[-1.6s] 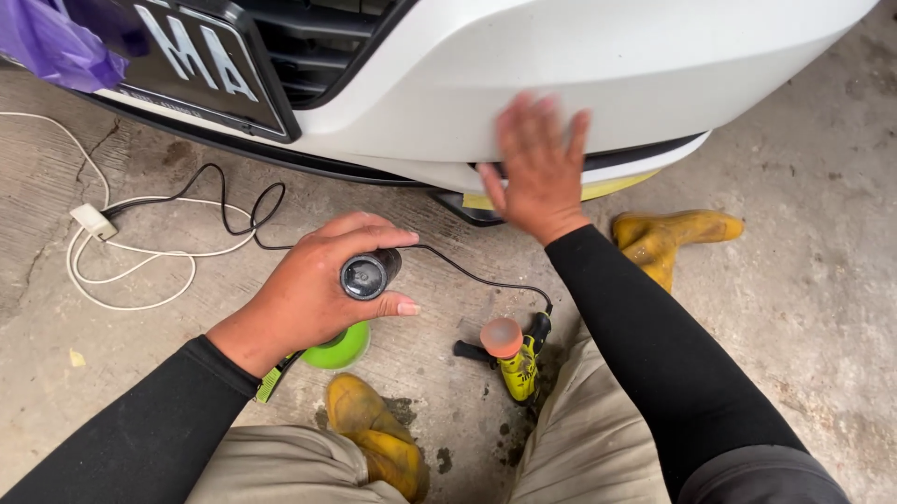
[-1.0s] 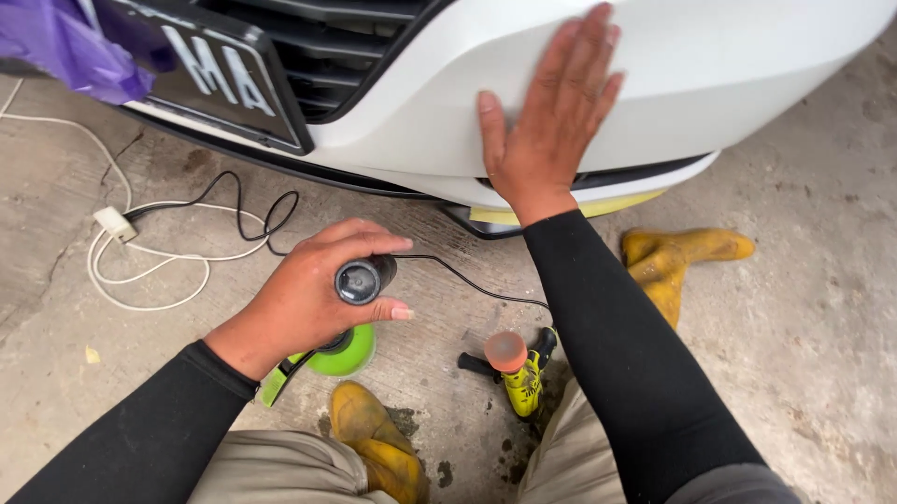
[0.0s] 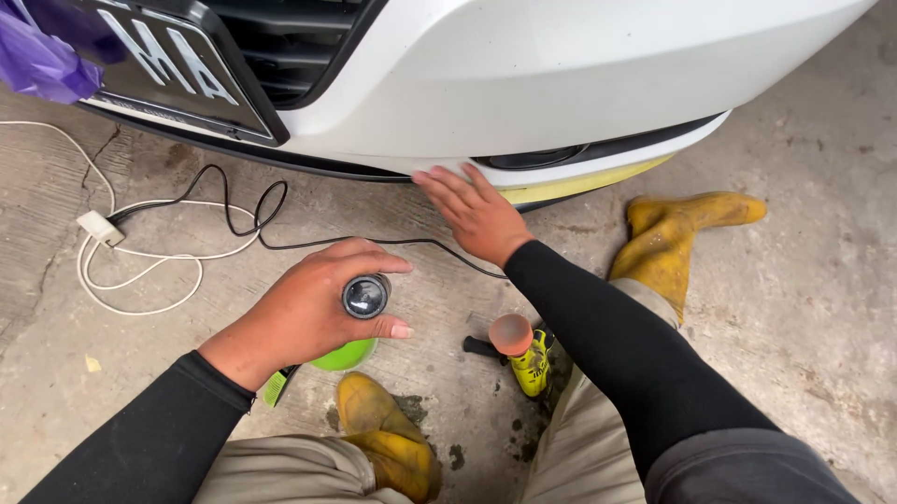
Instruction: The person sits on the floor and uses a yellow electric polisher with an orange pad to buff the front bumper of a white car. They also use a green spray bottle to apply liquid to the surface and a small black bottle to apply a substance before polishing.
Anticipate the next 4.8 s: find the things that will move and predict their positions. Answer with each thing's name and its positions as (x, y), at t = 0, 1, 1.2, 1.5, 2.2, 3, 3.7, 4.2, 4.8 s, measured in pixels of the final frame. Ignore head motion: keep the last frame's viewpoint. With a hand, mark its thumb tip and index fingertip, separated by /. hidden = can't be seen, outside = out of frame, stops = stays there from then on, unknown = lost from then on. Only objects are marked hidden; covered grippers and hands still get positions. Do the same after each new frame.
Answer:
small black squeeze bottle: (366, 295) (329, 235) (297, 236) (285, 242) (283, 250) (316, 244) stops
left hand: (409, 342)/(411, 268) (375, 236)/(352, 208) (314, 202)/(299, 193) (291, 201)/(285, 195) (300, 210)/(293, 208) (299, 198)/(303, 209) (308, 209)/(313, 223) (310, 204)/(309, 215) (315, 205)/(317, 215)
right hand: (457, 211)/(423, 179) (437, 263)/(404, 265) (443, 268)/(369, 275) (449, 274)/(359, 293) (450, 279)/(357, 301) (465, 156)/(483, 68) (462, 132)/(447, 22) (412, 185)/(376, 102) (407, 200)/(396, 121)

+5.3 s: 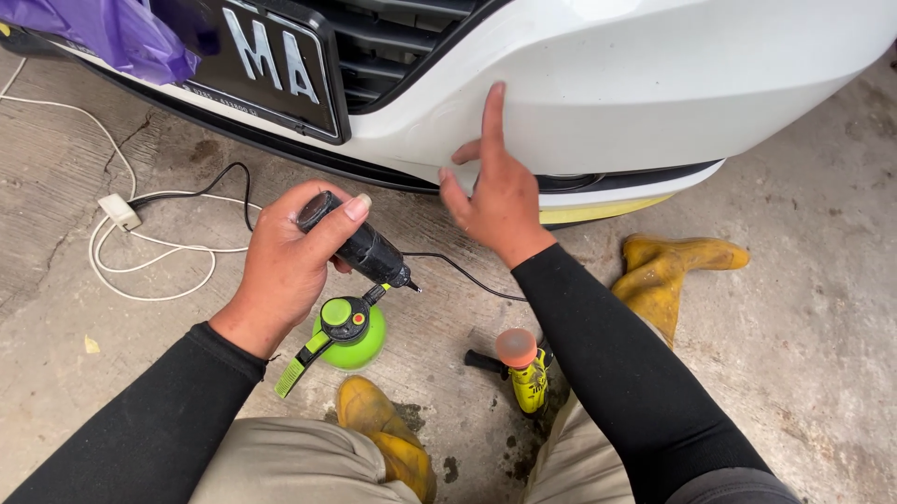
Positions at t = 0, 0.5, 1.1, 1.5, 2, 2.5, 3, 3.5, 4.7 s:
small black squeeze bottle: (356, 242) (352, 243) (352, 243) (347, 236) (347, 234) (362, 244) (377, 253) (393, 252) (406, 245)
left hand: (359, 208)/(358, 223) (365, 204)/(356, 214) (364, 221)/(352, 223) (345, 219)/(336, 219) (352, 221)/(341, 223) (361, 225)/(348, 229) (367, 233)/(356, 234) (372, 237)/(360, 234) (378, 244)/(367, 240)
right hand: (449, 172)/(488, 95) (464, 189)/(516, 112) (392, 233)/(375, 189) (392, 227)/(366, 170) (421, 201)/(383, 155) (455, 215)/(419, 174) (459, 237)/(450, 181) (417, 214)/(463, 179) (436, 202)/(451, 189)

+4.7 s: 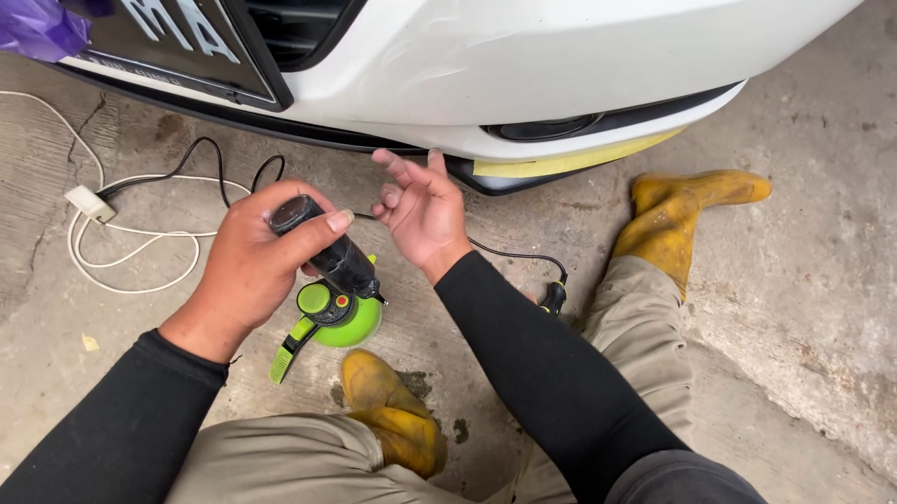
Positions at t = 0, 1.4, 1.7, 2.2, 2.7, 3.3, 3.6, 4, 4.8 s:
small black squeeze bottle: (329, 249) (302, 244) (299, 261) (339, 267) (438, 340) (448, 389) (448, 389) (448, 389) hidden
yellow electric polisher with orange pad: (552, 300) (552, 300) (552, 300) (552, 300) (552, 300) (552, 300) (508, 334) (511, 340) (545, 400)
left hand: (345, 226)/(335, 221) (325, 210)/(317, 211) (337, 216)/(328, 216) (369, 230)/(357, 228) (417, 319)/(399, 278) (404, 344)/(387, 316) (282, 299)/(262, 302) (251, 297)/(252, 288) (413, 349)/(417, 333)
right hand: (416, 168)/(433, 151) (406, 181)/(468, 104) (413, 196)/(471, 116) (436, 270)/(415, 220) (441, 364)/(451, 345) (473, 379)/(492, 360) (509, 344)/(542, 340) (499, 336)/(515, 319) (536, 320)/(523, 285)

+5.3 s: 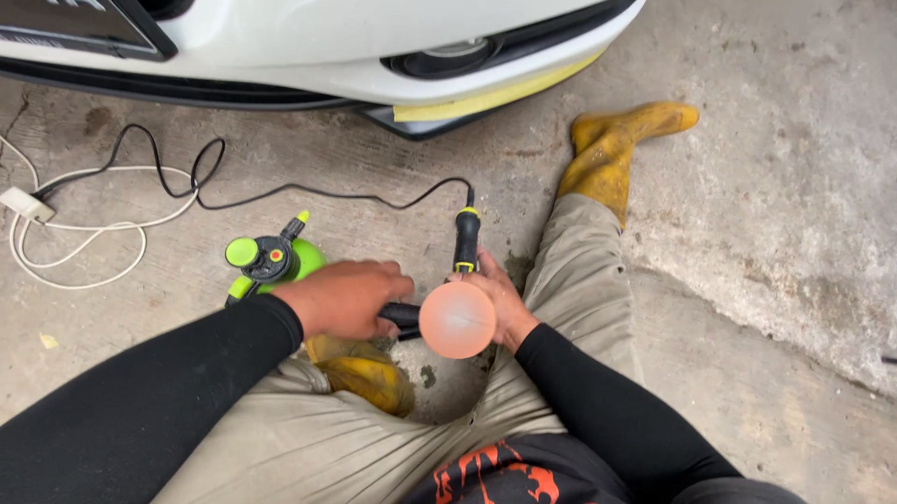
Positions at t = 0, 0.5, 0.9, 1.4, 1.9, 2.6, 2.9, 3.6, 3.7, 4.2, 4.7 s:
yellow electric polisher with orange pad: (458, 301) (462, 317) (460, 320) (458, 320) (458, 320) (460, 318) (460, 318) (456, 322) (457, 322) (463, 318) (447, 325)
left hand: (390, 331)/(393, 303) (403, 355)/(400, 306) (408, 357)/(403, 304) (408, 352)/(400, 303) (408, 351)/(400, 302) (402, 360)/(397, 305) (403, 366)/(398, 307) (405, 350)/(400, 299) (405, 350)/(399, 298) (389, 359)/(394, 300) (243, 266)/(235, 222)
right hand: (455, 278)/(465, 251) (450, 293)/(469, 282) (450, 292)/(470, 284) (449, 294)/(469, 285) (448, 293)/(468, 284) (452, 289)/(471, 282) (453, 289)/(472, 282) (448, 294)/(467, 285) (450, 293)/(469, 285) (458, 287)/(475, 282) (464, 285)/(470, 288)

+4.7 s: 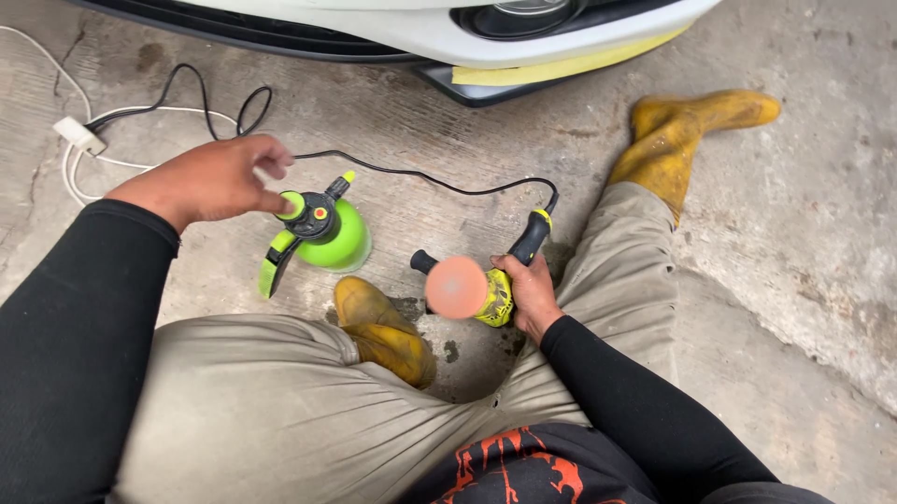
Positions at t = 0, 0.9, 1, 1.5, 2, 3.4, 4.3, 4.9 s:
green pump spray bottle: (324, 230) (308, 254) (305, 262) (296, 247) (304, 257) (321, 261) (318, 262) (283, 254)
left hand: (289, 213)/(283, 169) (299, 265)/(303, 245) (299, 271)/(296, 253) (299, 230)/(274, 246) (312, 240)/(293, 252) (321, 249)/(299, 262) (315, 249)/(297, 258) (238, 269)/(249, 249)
right hand: (501, 260)/(507, 264) (489, 267)/(509, 267) (490, 265)/(512, 265) (492, 262)/(521, 263) stops

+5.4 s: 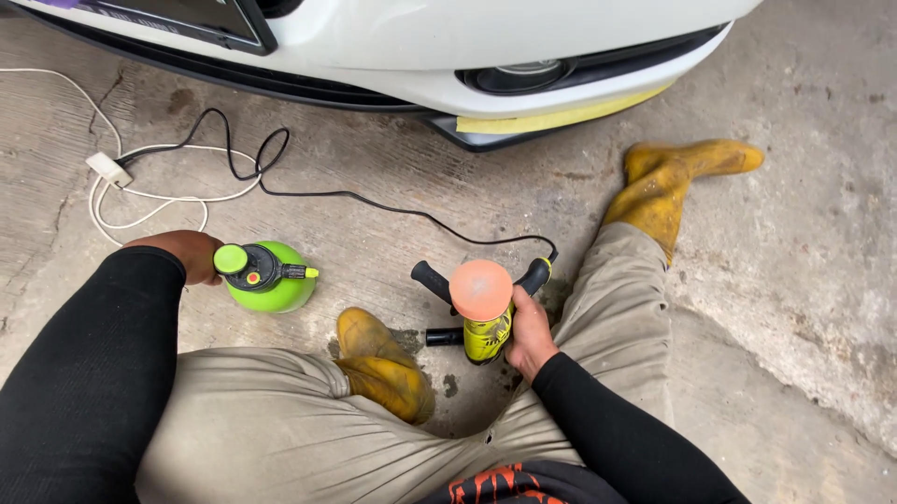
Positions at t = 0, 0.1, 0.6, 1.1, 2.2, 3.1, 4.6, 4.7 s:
yellow electric polisher with orange pad: (485, 322) (481, 319) (459, 310) (412, 257) (387, 114) (338, 67) (454, 162) (455, 173)
green pump spray bottle: (265, 276) (258, 272) (242, 257) stops
left hand: (210, 284)/(216, 271) (201, 285)/(205, 268) (205, 251)/(212, 196) (353, 241)/(355, 224) (318, 111)/(307, 67) (239, 83)/(248, 57) (368, 180)/(371, 162) (370, 184)/(373, 172)
right hand: (510, 291)/(495, 294) (507, 283)/(486, 286) (480, 269)/(458, 275) (436, 243)/(416, 257) (376, 166)/(405, 89) (321, 160)/(344, 71) (448, 201)/(446, 163) (444, 215)/(440, 185)

